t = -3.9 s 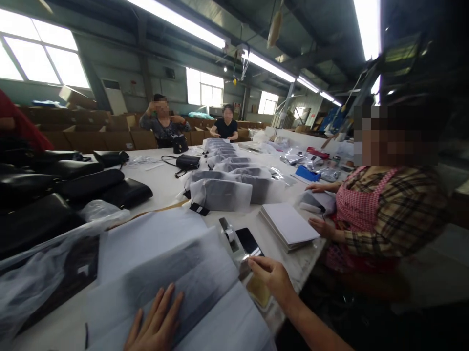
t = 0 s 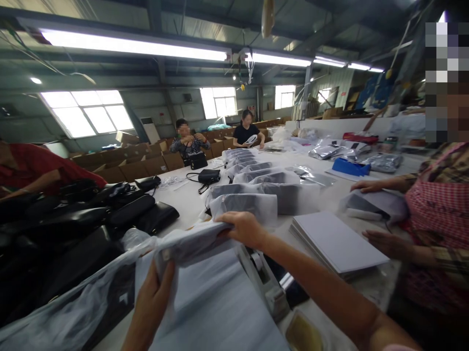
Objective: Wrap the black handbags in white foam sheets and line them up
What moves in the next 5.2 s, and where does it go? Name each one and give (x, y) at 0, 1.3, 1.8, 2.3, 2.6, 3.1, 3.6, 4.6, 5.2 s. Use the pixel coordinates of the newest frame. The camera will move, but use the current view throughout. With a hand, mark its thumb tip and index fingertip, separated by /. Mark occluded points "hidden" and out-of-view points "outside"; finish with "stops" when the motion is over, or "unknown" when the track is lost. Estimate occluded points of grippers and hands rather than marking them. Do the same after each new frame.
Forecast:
foam-wrapped black handbag: (196, 244) (273, 222) stops
left hand: (172, 262)/(167, 249) (37, 327)/(48, 305) unknown

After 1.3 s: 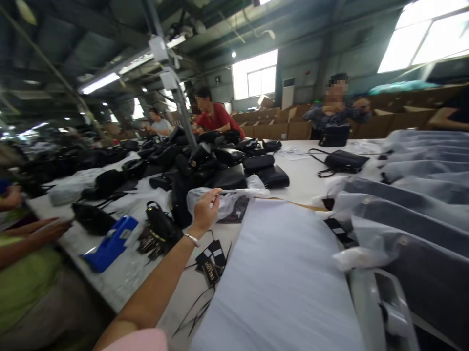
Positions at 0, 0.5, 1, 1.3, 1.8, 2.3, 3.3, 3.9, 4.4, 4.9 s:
black zippered handbag: (163, 225) (149, 241) (136, 260) (124, 261) (110, 265) (242, 319) outside outside outside outside
left hand: (216, 198)/(220, 192) (144, 226)/(163, 213) (149, 238)/(150, 233) (128, 254)/(132, 225) (129, 259)/(125, 238) (214, 302)/(217, 264) (249, 305)/(252, 291) (254, 309)/(253, 299) (256, 310)/(255, 288) (248, 303)/(247, 296)

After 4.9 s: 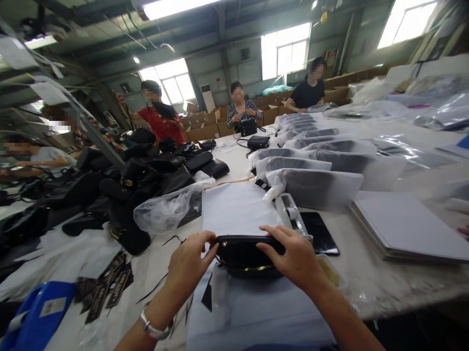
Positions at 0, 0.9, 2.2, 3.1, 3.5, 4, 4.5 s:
black zippered handbag: (251, 255) (249, 253) (248, 254) (246, 247) (242, 249) (243, 248) (240, 255)
left hand: (215, 245)/(214, 243) (219, 233)/(223, 221) (215, 250)/(217, 236) (216, 247)/(216, 229) (216, 247)/(220, 233) (217, 248)/(221, 238) (217, 254)/(220, 241)
right hand: (262, 241)/(261, 228) (261, 240)/(250, 231) (244, 240)/(238, 229) (230, 237)/(226, 226) (227, 245)/(226, 244) (227, 247)/(231, 253) (215, 253)/(221, 268)

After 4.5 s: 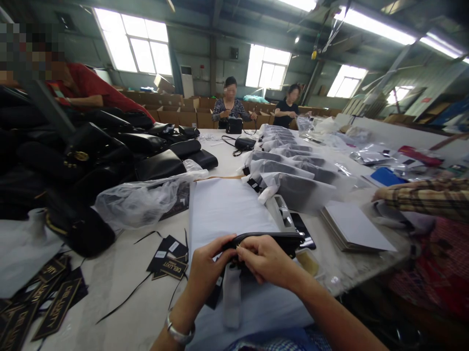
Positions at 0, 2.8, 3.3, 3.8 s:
black zippered handbag: (264, 251) (290, 240) (290, 238) (266, 249)
right hand: (238, 250)/(247, 265) (296, 246)/(294, 232) (298, 245)/(295, 232) (298, 252)/(299, 234)

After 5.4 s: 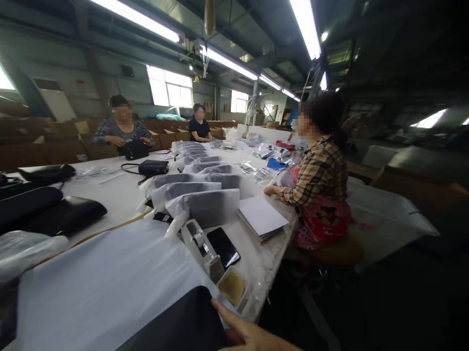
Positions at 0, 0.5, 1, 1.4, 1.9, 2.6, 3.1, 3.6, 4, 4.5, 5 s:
black zippered handbag: (180, 327) (132, 293) (126, 337) (122, 329) (124, 322) (125, 317) (121, 321) (124, 318) (130, 312) (127, 314) (111, 342)
white foam sheet: (117, 292) (117, 292) (117, 292) (117, 292) (117, 292) (117, 292) (117, 292) (131, 297) (121, 277) (100, 273) (74, 315)
right hand: outside/(211, 301) (171, 318)/(170, 264) (171, 298)/(168, 276) (170, 294)/(167, 274) (193, 289)/(184, 276) (235, 286)/(230, 271) (185, 266)/(189, 266) (119, 239)/(121, 230) (119, 237)/(121, 230) (113, 230)/(112, 230) (134, 288)/(120, 295)

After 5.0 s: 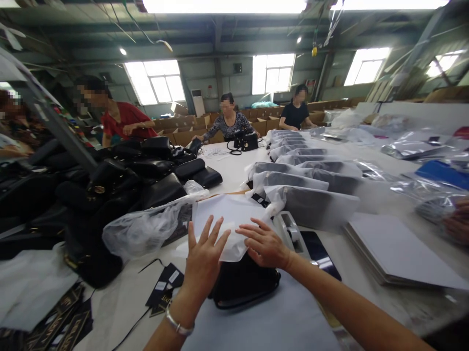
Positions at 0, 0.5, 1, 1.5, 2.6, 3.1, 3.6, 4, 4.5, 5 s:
white foam sheet: (231, 244) (228, 260) (235, 258) (238, 261) (239, 269) (243, 277) (243, 280) (242, 280) (238, 272) (240, 271)
left hand: (218, 247)/(231, 233) (229, 279)/(239, 271) (211, 288)/(229, 274) (211, 297)/(227, 284) (244, 300)/(251, 279) (243, 303)/(252, 289) (247, 306)/(251, 286) (254, 322)/(250, 283) (232, 306)/(244, 307) (226, 303)/(239, 298)
right hand: (251, 246)/(243, 246) (256, 251)/(259, 255) (276, 251)/(268, 247) (283, 271)/(272, 265) (285, 303)/(271, 298) outside (288, 346)/(287, 350) (279, 306)/(278, 307) (273, 297)/(266, 297) unknown

